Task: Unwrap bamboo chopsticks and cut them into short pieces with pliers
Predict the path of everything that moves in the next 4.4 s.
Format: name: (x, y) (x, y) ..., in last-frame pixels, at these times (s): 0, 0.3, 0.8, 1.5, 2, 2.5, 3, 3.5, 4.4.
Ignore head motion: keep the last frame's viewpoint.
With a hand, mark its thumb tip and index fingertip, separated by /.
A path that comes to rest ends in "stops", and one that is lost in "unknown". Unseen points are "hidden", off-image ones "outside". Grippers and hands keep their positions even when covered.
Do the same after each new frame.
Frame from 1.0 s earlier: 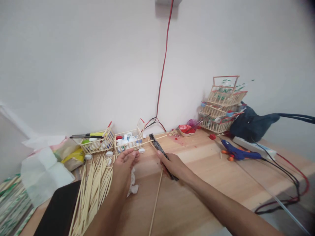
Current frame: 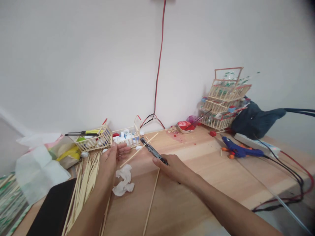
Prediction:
black cutting pliers: (153, 151) (152, 154) (151, 156) (157, 160) (160, 166) stops
bamboo chopstick: (136, 153) (139, 151) (139, 153) (145, 157) (150, 164) (150, 166) stops
left hand: (118, 141)/(126, 145) (137, 153)/(140, 157) (138, 155)/(140, 162) (142, 160)/(145, 168) (146, 168)/(148, 178) (147, 171)/(149, 184) stops
right hand: (153, 158)/(163, 169) (151, 162)/(162, 171) (152, 166)/(163, 173) (155, 171)/(169, 178) (161, 178)/(175, 185) (162, 179)/(175, 186) (162, 177)/(176, 185) stops

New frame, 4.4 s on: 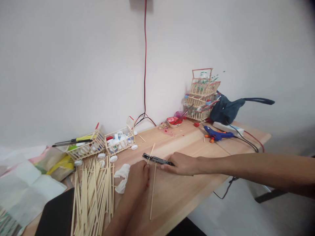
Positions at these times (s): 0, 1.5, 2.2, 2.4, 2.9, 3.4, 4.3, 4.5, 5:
black cutting pliers: (157, 160) (156, 137) (169, 125) (167, 127) (163, 129) (154, 138) (165, 129) (164, 131) (155, 136)
bamboo chopstick: (148, 162) (155, 167) (136, 151) (140, 151) (145, 155) (160, 167) (161, 155) (160, 156) (157, 166)
bamboo chopstick: (153, 191) (153, 191) (140, 146) (144, 146) (145, 144) (164, 161) (163, 148) (162, 149) (160, 157)
left hand: (147, 165)/(149, 175) (155, 174)/(153, 177) (140, 150)/(142, 151) (147, 151)/(148, 152) (150, 154)/(150, 157) (165, 160)/(163, 162) (163, 162)/(165, 166) (162, 163)/(165, 169) (160, 154)/(161, 160)
right hand: (161, 168)/(171, 173) (159, 143)/(167, 152) (170, 127)/(165, 139) (167, 129)/(164, 141) (162, 134)/(162, 144) (152, 151)/(155, 155) (158, 139)/(159, 142) (157, 139)/(160, 143) (152, 148)/(158, 153)

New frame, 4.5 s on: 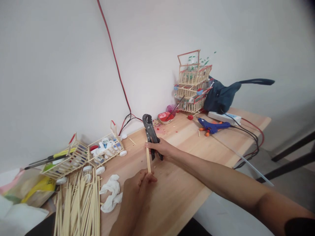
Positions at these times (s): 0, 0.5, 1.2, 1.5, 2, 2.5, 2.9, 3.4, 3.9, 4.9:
black cutting pliers: (151, 133) (141, 141) (138, 149) (138, 151) (137, 153) (137, 155) (136, 156) (135, 157) (135, 156) (129, 171)
bamboo chopstick: (149, 163) (144, 178) (119, 162) (125, 163) (126, 164) (126, 163) (126, 163) (125, 163) (124, 163) (110, 196)
bamboo chopstick: (148, 157) (143, 171) (119, 154) (126, 155) (127, 157) (128, 158) (127, 158) (126, 159) (125, 158) (111, 195)
left hand: (150, 173)/(155, 178) (146, 164)/(150, 169) (123, 162)/(128, 166) (128, 164)/(132, 168) (127, 166)/(132, 170) (121, 176)/(127, 172) (120, 177)/(125, 175) (117, 179)/(124, 175) (117, 180)/(123, 175) (113, 202)/(120, 202)
right hand: (144, 145)/(148, 148) (139, 156)/(146, 161) (144, 153)/(147, 159) (143, 155)/(147, 161) (142, 158)/(149, 163) (141, 161)/(152, 164) (139, 161)/(153, 166) (137, 162)/(152, 167) (137, 161)/(150, 166) (133, 177)/(149, 178)

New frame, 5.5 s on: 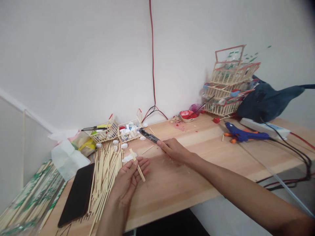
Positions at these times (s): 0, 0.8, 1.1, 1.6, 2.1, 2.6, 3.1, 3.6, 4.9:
black cutting pliers: (153, 138) (153, 137) (153, 137) (152, 145) (152, 144) (155, 138) (161, 130) (163, 128) (157, 140)
bamboo chopstick: (137, 166) (142, 165) (145, 166) (148, 167) (140, 160) (147, 142) (149, 146) (159, 155) (142, 146)
bamboo chopstick: (138, 165) (143, 164) (147, 165) (149, 167) (142, 160) (148, 141) (150, 145) (160, 155) (143, 146)
left hand: (139, 162)/(141, 159) (146, 165)/(149, 164) (149, 163)/(149, 162) (153, 164)/(154, 162) (145, 158)/(146, 155) (149, 141)/(149, 138) (153, 142)/(153, 141) (167, 152)/(166, 154) (147, 143)/(148, 150)
right hand: (157, 141)/(167, 153) (157, 141)/(167, 152) (158, 140)/(167, 152) (157, 145)/(166, 160) (158, 143)/(163, 159) (154, 154)/(160, 147) (158, 139)/(163, 143) (159, 141)/(163, 141) (161, 142)/(163, 153)

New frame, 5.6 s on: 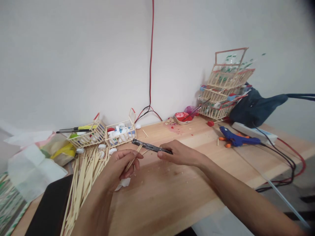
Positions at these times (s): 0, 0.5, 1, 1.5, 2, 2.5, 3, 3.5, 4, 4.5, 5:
black cutting pliers: (152, 147) (151, 146) (151, 145) (149, 147) (149, 147) (158, 132) (157, 135) (157, 140) (157, 141) (161, 133) (159, 133)
bamboo chopstick: (133, 159) (131, 158) (132, 156) (133, 156) (131, 158) (131, 160) (151, 167) (154, 163) (154, 156) stops
bamboo chopstick: (134, 159) (133, 158) (133, 156) (134, 157) (133, 159) (133, 161) (153, 167) (155, 163) (155, 156) stops
left hand: (139, 152)/(142, 159) (140, 148)/(141, 152) (141, 149)/(142, 151) (141, 151)/(142, 154) (140, 151)/(142, 154) (140, 149)/(142, 151) (161, 153)/(161, 157) (159, 158)/(161, 158) (158, 156)/(160, 155) (159, 155)/(156, 154) (158, 155)/(156, 155)
right hand: (156, 155)/(166, 160) (155, 156)/(164, 154) (153, 155)/(164, 155) (152, 154)/(165, 159) (151, 155)/(163, 161) (158, 139)/(160, 149) (152, 148)/(156, 150) (155, 149)/(157, 151) (154, 150)/(153, 151) (158, 146)/(151, 139) (158, 145)/(152, 138)

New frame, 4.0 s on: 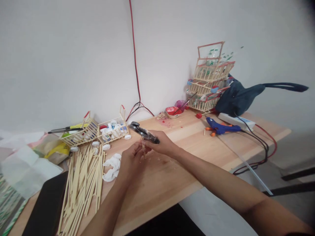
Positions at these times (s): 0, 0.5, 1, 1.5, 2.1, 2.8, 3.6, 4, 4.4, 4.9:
black cutting pliers: (145, 134) (149, 126) (147, 127) (144, 132) (144, 139) (143, 142) (148, 125) (146, 126) (145, 130) (145, 138)
bamboo chopstick: (143, 148) (141, 148) (142, 149) (134, 149) (133, 153) (132, 158) (130, 143) (131, 142) (133, 147) (136, 152)
bamboo chopstick: (144, 148) (142, 147) (143, 148) (135, 149) (134, 154) (133, 158) (131, 142) (132, 141) (134, 146) (137, 152)
left hand: (146, 148)/(149, 147) (146, 146)/(145, 146) (146, 146)/(145, 147) (141, 146)/(139, 143) (140, 151)/(140, 150) (138, 156)/(140, 152) (134, 142)/(134, 140) (136, 142)/(137, 143) (137, 145)/(137, 145) (143, 149)/(141, 150)
right hand: (142, 142)/(142, 143) (146, 138)/(140, 133) (146, 138)/(141, 132) (148, 134)/(147, 144) (149, 142)/(152, 150) (147, 145)/(155, 152) (151, 129)/(153, 136) (150, 130)/(152, 138) (149, 134)/(152, 141) (150, 141)/(155, 147)

